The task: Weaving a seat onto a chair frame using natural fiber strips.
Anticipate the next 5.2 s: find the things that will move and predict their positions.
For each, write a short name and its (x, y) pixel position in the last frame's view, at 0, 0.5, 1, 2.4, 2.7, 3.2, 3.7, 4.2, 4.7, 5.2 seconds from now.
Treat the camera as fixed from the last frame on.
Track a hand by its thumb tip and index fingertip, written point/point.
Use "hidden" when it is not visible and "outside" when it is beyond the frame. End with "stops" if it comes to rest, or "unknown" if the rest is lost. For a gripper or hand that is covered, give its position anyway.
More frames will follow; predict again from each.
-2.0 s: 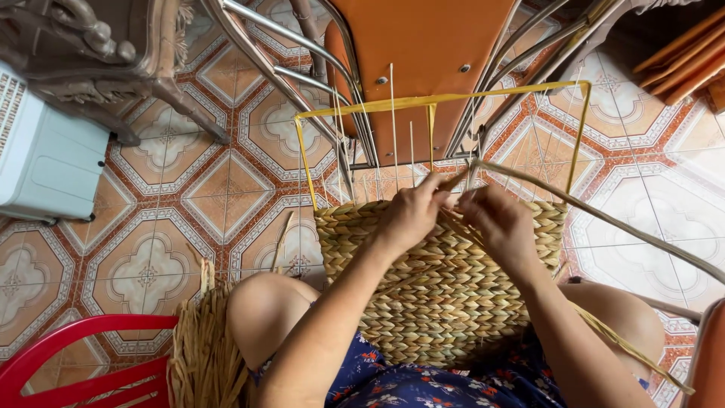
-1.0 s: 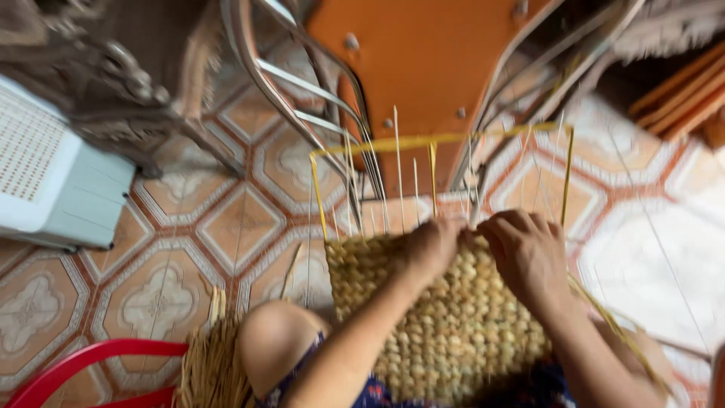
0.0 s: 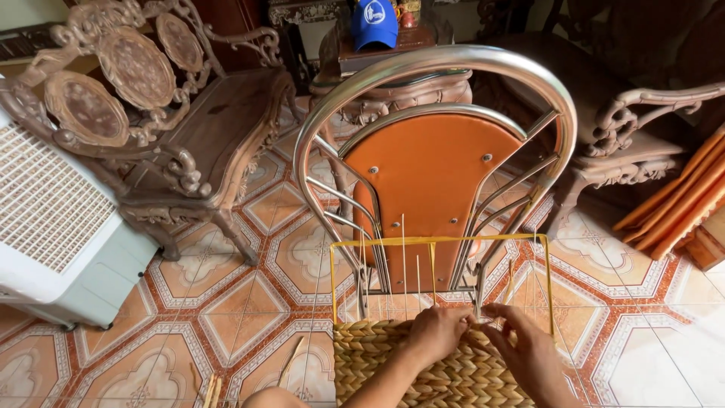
dried fiber strip: (506, 334) (497, 336) (503, 340) (559, 367) (538, 338) (586, 344) (593, 368) (520, 301) (509, 300) (525, 407)
dried fiber strip: (498, 317) (498, 341) (497, 362) (520, 369) (526, 362) (534, 346) (530, 306) (534, 376) (588, 406) (532, 322)
left hand: (464, 325)/(470, 322) (466, 317)/(472, 325) (463, 317)/(459, 315) (483, 319)/(491, 319) (479, 304)/(481, 302) (494, 320)/(497, 298) (487, 322)/(490, 318) (490, 313)/(489, 317) (488, 311)/(487, 306) (502, 322)/(512, 315)
right hand: (486, 329)/(485, 314) (496, 337)/(513, 343) (487, 359)/(488, 346) (513, 336)/(520, 333) (527, 329)/(540, 333) (512, 333)/(516, 323) (501, 310)/(505, 302) (525, 326)/(516, 311) (497, 319)/(503, 308) (524, 330)/(527, 306)

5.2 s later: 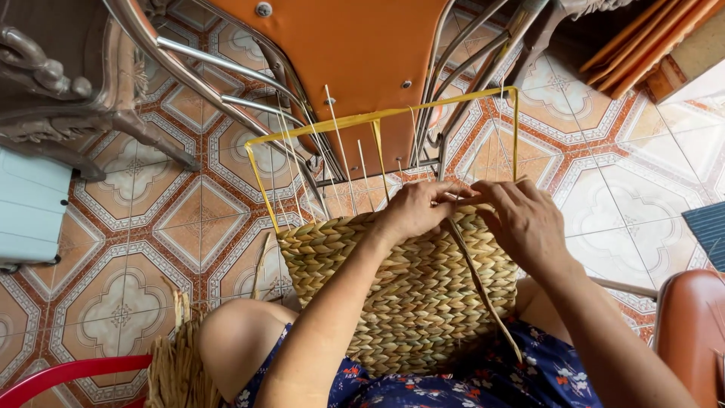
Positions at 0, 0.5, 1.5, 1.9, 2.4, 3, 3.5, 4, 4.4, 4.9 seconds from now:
dried fiber strip: (481, 283) (482, 283) (497, 177) (492, 236) (494, 232) (525, 186) (510, 243) (514, 241) (524, 240) (524, 155)
dried fiber strip: (487, 202) (495, 198) (484, 220) (503, 206) (523, 204) (552, 202) (547, 195) (510, 205) (542, 214) (504, 205)
left hand: (456, 207)/(466, 197) (444, 202)/(443, 184) (462, 201)/(462, 199) (462, 190)/(467, 193) (461, 202)/(457, 177) (468, 203)/(470, 197) (478, 193)/(484, 182) (467, 191)/(465, 186) (491, 218)/(485, 177) (477, 197)/(476, 193)
right hand: (478, 212)/(482, 186) (484, 228)/(499, 214) (474, 216)/(470, 208) (505, 202)/(522, 203) (488, 231)/(500, 213) (487, 196)/(491, 183) (506, 203)/(504, 188) (513, 201)/(527, 198) (519, 220)/(518, 211) (499, 186)/(500, 180)

